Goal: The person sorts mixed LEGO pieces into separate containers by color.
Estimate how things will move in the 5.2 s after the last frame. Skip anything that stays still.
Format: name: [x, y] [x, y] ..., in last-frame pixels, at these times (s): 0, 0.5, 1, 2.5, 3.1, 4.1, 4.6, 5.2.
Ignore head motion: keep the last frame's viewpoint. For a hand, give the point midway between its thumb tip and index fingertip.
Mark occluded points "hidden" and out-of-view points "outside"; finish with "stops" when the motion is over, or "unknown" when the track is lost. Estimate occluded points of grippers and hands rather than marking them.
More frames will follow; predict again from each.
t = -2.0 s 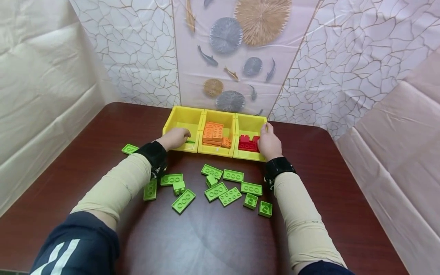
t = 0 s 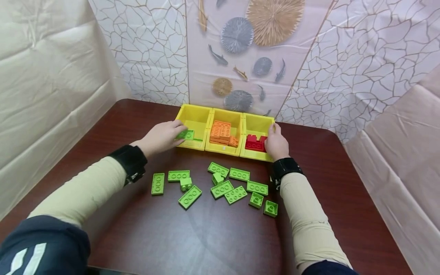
green LEGO plate: [186, 134] [198, 135] [198, 136] stops
green LEGO plate: [157, 183] [157, 183] [157, 183] [157, 183] [158, 183] [190, 130] [201, 129] [201, 135]
left hand: [190, 136] [201, 134] [202, 136] [183, 146] [166, 176] [193, 132] [205, 130] [206, 133]

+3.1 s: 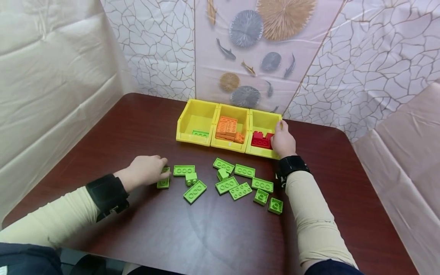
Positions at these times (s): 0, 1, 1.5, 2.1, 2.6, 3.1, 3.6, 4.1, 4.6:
green LEGO plate: [164, 178] [197, 125] [208, 125] [208, 131] [204, 131] [204, 131] [204, 131] hidden hidden
green LEGO plate: [184, 170] [184, 170] [184, 170] [184, 170] [184, 170] [184, 170] [187, 169] [195, 133] [206, 128]
left hand: [172, 171] [200, 127] [211, 126] [212, 129] [212, 127] [198, 154] [194, 168] [199, 134] [208, 123]

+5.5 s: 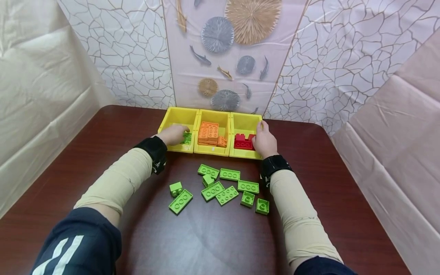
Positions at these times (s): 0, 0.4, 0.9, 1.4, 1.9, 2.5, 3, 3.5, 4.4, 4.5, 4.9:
green LEGO plate: [180, 202] [180, 202] [180, 202] [180, 202] [180, 202] [186, 198] [189, 163] [188, 125] hidden hidden hidden
left hand: [191, 134] [191, 135] [190, 135] [179, 143] [184, 184] [192, 198] [197, 164] [192, 126] [198, 127] stops

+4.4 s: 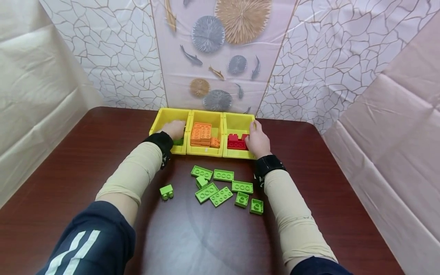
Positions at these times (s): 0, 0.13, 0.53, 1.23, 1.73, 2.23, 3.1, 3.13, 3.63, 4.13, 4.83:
green LEGO plate: [201, 173] [201, 173] [201, 173] [201, 173] [206, 173] [205, 173] [175, 145] [175, 143] [179, 128] stops
left hand: [191, 127] [191, 128] [189, 128] [200, 160] [213, 171] [212, 173] [181, 149] [180, 147] [182, 129] [185, 130] [186, 129]

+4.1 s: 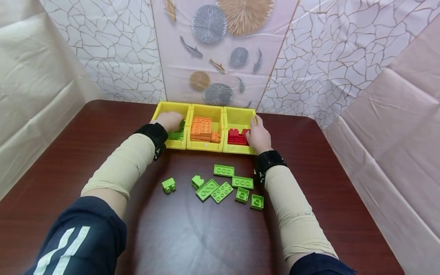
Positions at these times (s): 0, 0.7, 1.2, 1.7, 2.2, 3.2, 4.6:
green LEGO plate: [223, 170] [223, 170] [223, 170] [223, 170] [223, 170] [201, 154] [178, 128]
left hand: [185, 125] [186, 124] [180, 126] [192, 145] [227, 165] [208, 156] [185, 136]

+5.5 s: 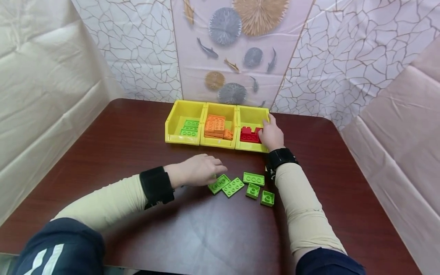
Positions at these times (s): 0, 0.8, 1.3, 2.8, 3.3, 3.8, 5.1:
green LEGO plate: [219, 184] [225, 182] [197, 147] [195, 128] [191, 128] stops
green LEGO plate: [233, 187] [233, 187] [233, 187] [233, 187] [233, 187] [233, 187] [211, 154]
left hand: [226, 175] [229, 180] [203, 147] [199, 126] [197, 135] [227, 167] [216, 155]

